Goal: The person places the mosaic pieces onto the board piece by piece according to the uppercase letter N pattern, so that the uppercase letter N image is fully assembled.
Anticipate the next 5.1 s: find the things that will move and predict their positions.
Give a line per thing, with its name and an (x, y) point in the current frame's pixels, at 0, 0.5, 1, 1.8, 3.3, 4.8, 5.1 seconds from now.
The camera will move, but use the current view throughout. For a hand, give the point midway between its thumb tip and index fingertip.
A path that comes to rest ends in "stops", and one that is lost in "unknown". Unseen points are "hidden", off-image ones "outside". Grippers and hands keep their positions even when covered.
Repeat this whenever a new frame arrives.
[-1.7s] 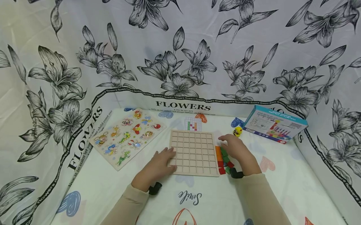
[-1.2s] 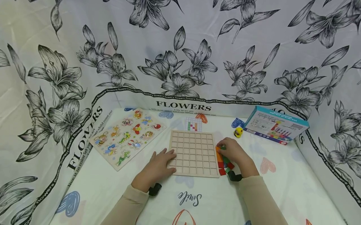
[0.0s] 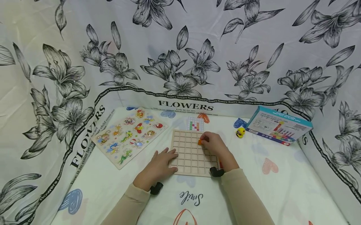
orange square tile: (221, 154) (221, 154) (221, 154) (221, 154) (203, 149) (200, 151) (201, 151)
right hand: (198, 141) (197, 144) (196, 145) (218, 146) (200, 148) (197, 151) (213, 145)

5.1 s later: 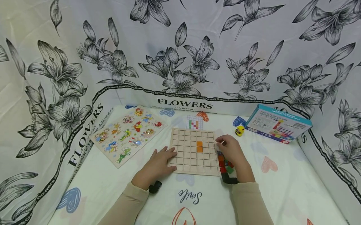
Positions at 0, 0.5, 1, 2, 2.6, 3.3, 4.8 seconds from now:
orange square tile: (221, 158) (221, 158) (221, 157) (200, 152) (200, 155) stops
right hand: (212, 143) (218, 157) (216, 159) (197, 151) (196, 156) (204, 150) (223, 159)

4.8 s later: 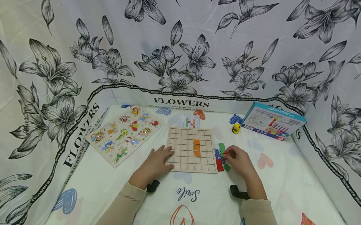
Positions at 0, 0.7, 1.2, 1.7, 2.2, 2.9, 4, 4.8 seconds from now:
red square tile: (226, 154) (197, 155) (197, 160) stops
red square tile: (219, 162) hidden hidden hidden hidden (219, 161) (197, 152) (191, 153)
right hand: (220, 156) (194, 155) (194, 159) (193, 160) (200, 156) (215, 163) (194, 152) (187, 153)

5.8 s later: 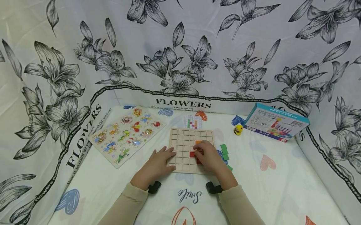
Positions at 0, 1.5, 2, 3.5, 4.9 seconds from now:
red square tile: hidden (222, 169) (223, 167) (186, 148) (186, 148)
right hand: (191, 152) (217, 172) (218, 171) (181, 148) (219, 147)

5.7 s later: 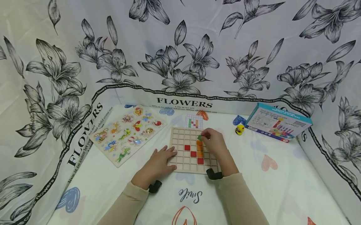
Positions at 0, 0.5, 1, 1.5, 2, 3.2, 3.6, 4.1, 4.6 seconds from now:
green square tile: (200, 137) (181, 138) (181, 142) stops
green square tile: (226, 152) (226, 152) (226, 152) (226, 152) hidden (227, 152) (206, 145) (181, 144) (180, 147)
right hand: (198, 137) (178, 137) (177, 141) (177, 141) (213, 143) (224, 152) (204, 145) (178, 143) (177, 147)

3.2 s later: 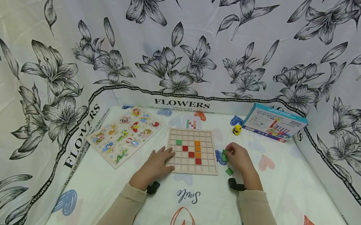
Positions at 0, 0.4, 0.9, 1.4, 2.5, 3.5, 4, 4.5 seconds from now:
green square tile: (225, 153) (204, 145) (179, 144) (178, 148) stops
green square tile: (225, 158) (225, 158) (225, 158) (225, 158) (225, 158) (226, 158) (211, 149) (179, 152)
right hand: (222, 152) (201, 145) (176, 144) (175, 147) (217, 150) (221, 159) (208, 149) (175, 150)

